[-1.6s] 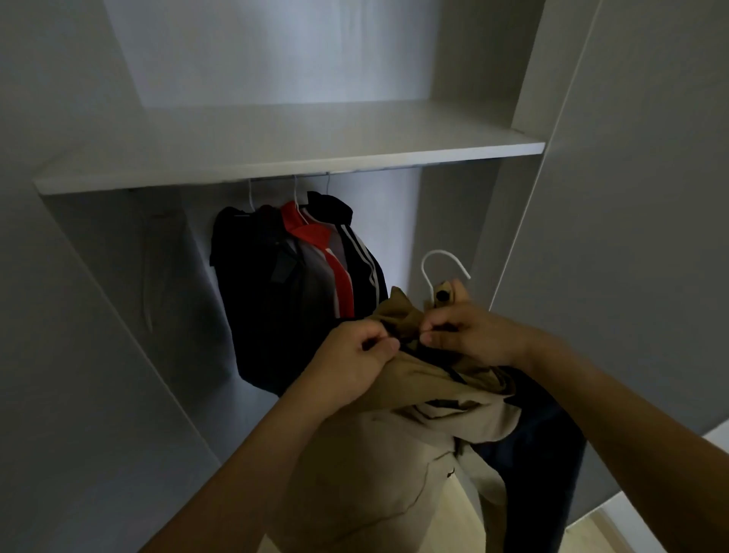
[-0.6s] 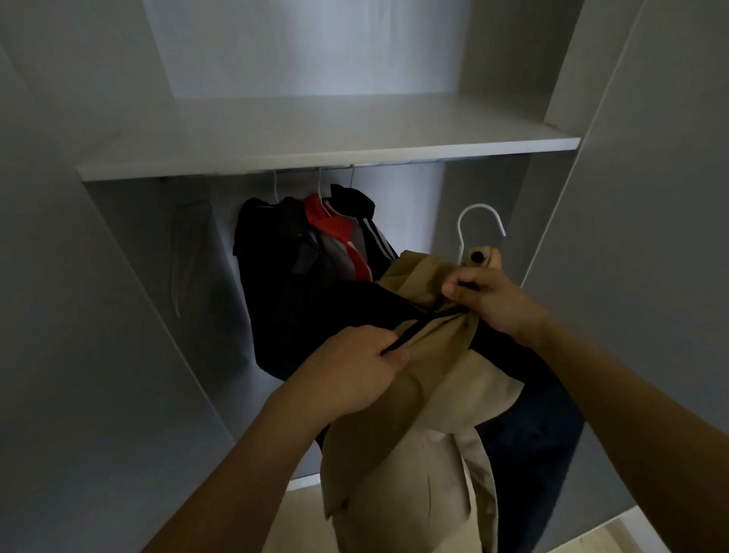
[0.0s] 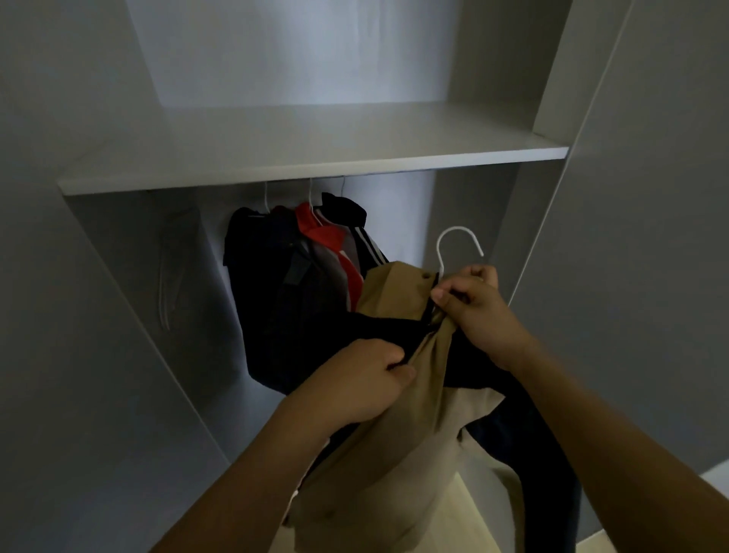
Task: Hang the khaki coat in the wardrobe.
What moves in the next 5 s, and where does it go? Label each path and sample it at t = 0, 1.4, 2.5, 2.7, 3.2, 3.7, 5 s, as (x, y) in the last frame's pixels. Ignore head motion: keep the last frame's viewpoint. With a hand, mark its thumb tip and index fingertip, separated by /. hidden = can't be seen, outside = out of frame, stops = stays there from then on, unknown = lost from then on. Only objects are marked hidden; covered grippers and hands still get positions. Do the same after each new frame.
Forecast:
khaki and black coat: (416, 416) (437, 405) (427, 431) (430, 438) (483, 438) (503, 426) (467, 312)
white clothes hanger: (442, 253) (445, 238) (489, 214) (444, 247) (446, 259) (506, 262) (422, 214)
left hand: (414, 365)/(386, 382) (412, 295)/(403, 317) (377, 329)/(362, 350) (373, 347)/(356, 363) (404, 365)/(412, 366) (404, 346)/(390, 373) (439, 258)/(435, 266)
right hand: (432, 294)/(432, 302) (431, 275)/(438, 271) (454, 227)/(475, 239) (409, 211)/(427, 254) (407, 212)/(439, 254) (493, 250)/(489, 260) (446, 207)/(437, 212)

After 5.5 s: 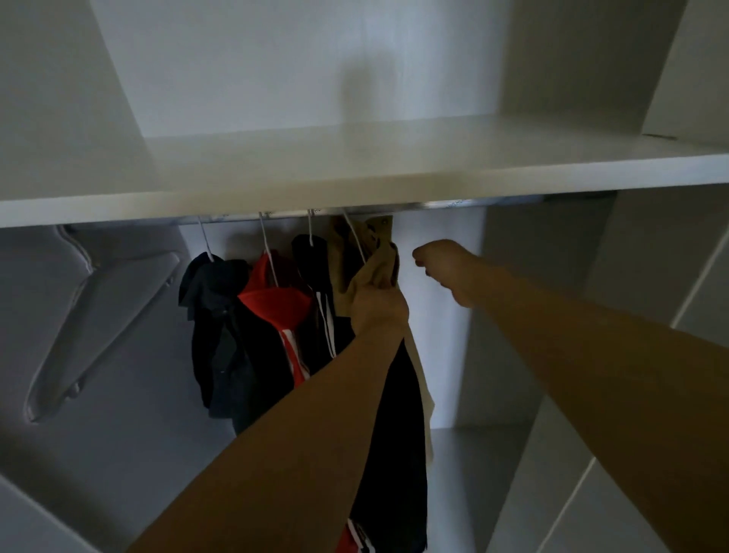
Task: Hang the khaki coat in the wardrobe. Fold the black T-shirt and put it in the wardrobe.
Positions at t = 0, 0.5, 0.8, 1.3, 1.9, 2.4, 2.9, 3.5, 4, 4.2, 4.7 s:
khaki and black coat: (420, 461) (382, 425) (405, 551) outside outside hidden hidden hidden hidden hidden hidden
white clothes hanger: (374, 269) (347, 256) (344, 258) hidden hidden hidden hidden hidden hidden hidden hidden

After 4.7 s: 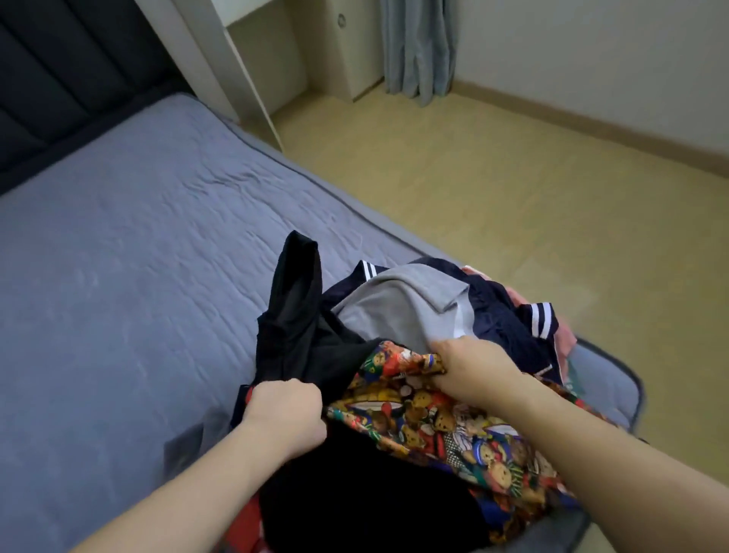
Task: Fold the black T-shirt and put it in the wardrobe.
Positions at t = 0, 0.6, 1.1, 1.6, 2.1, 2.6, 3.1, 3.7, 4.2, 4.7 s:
black long-sleeved shirt with teddy bear print: (387, 450) (157, 373) hidden hidden hidden hidden outside (203, 544) (184, 511) outside

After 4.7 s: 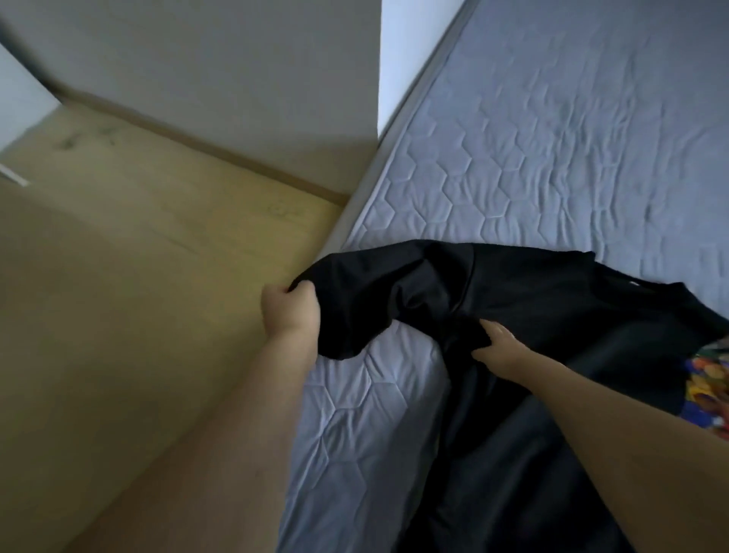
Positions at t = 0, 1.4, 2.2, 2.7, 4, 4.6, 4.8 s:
black long-sleeved shirt with teddy bear print: (535, 399) (543, 412) (487, 385) (480, 363) (552, 404) (594, 456) (553, 434)
left hand: (306, 291)/(306, 293) (467, 328)/(448, 329) (423, 271)/(388, 264) (456, 252)/(423, 256) (715, 458)/(704, 413) outside outside
right hand: (473, 354)/(479, 322) (630, 354)/(639, 366) (637, 363)/(680, 359) (586, 336)/(615, 303) outside outside outside

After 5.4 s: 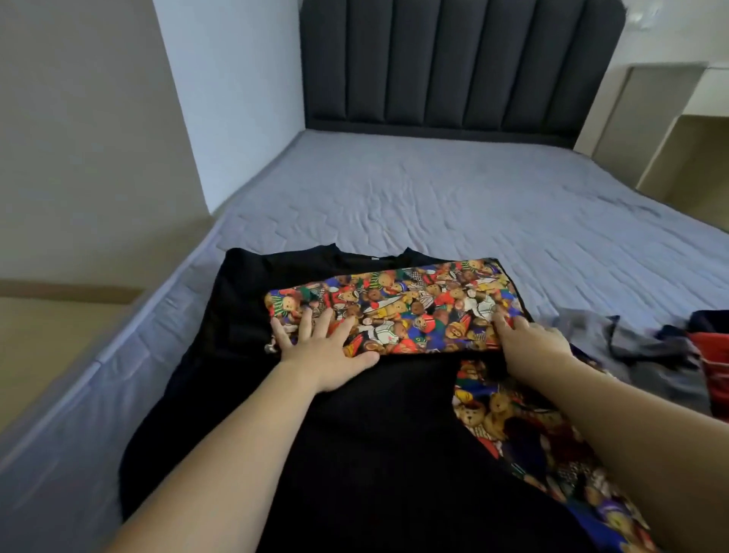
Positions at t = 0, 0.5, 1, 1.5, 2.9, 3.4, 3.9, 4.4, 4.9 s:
black long-sleeved shirt with teddy bear print: (382, 399) (369, 387) (344, 386) (367, 395) (423, 453) (353, 403) (402, 363) (378, 336) (364, 336)
left hand: (379, 353)/(350, 313) (355, 306)/(339, 283) (252, 266)/(236, 261) (318, 311)/(283, 292) (435, 344)/(415, 355) (370, 308)/(360, 335) (222, 333)/(222, 315) (225, 203)/(222, 203) (263, 214)/(243, 219)
right hand: (503, 345)/(502, 302) (398, 303)/(417, 282) (400, 284)/(419, 269) (448, 318)/(465, 297) (537, 457)/(526, 379) (475, 384)/(448, 329) (542, 279)/(539, 275) (507, 242)/(512, 249) (502, 264)/(506, 263)

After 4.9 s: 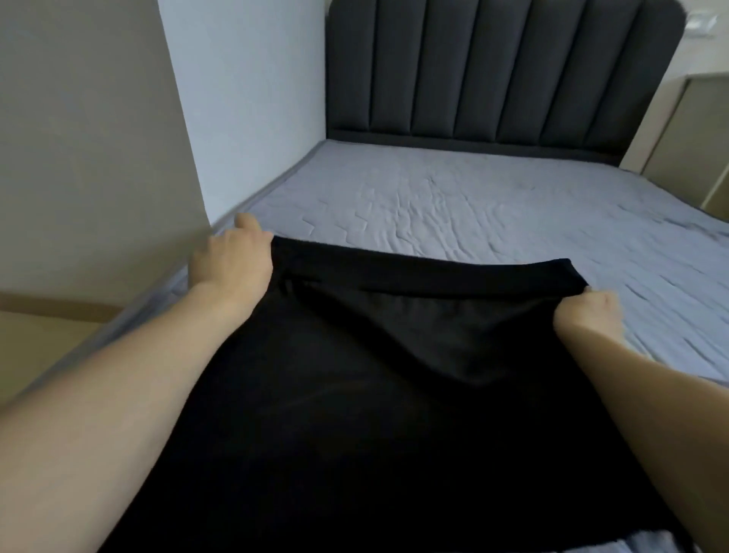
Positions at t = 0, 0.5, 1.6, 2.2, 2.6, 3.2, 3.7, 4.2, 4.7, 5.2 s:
black long-sleeved shirt with teddy bear print: (393, 399) (402, 382) (375, 393) (339, 393) (267, 386) hidden outside outside (378, 507) (360, 534)
left hand: (265, 228)/(240, 234) (244, 233)/(234, 264) (197, 310)/(175, 348) (211, 350)/(177, 382) (120, 401)/(152, 388) unknown
right hand: (583, 306)/(584, 303) (582, 266)/(584, 285) (399, 316)/(420, 300) (283, 278)/(308, 254) (225, 265)/(243, 254) unknown

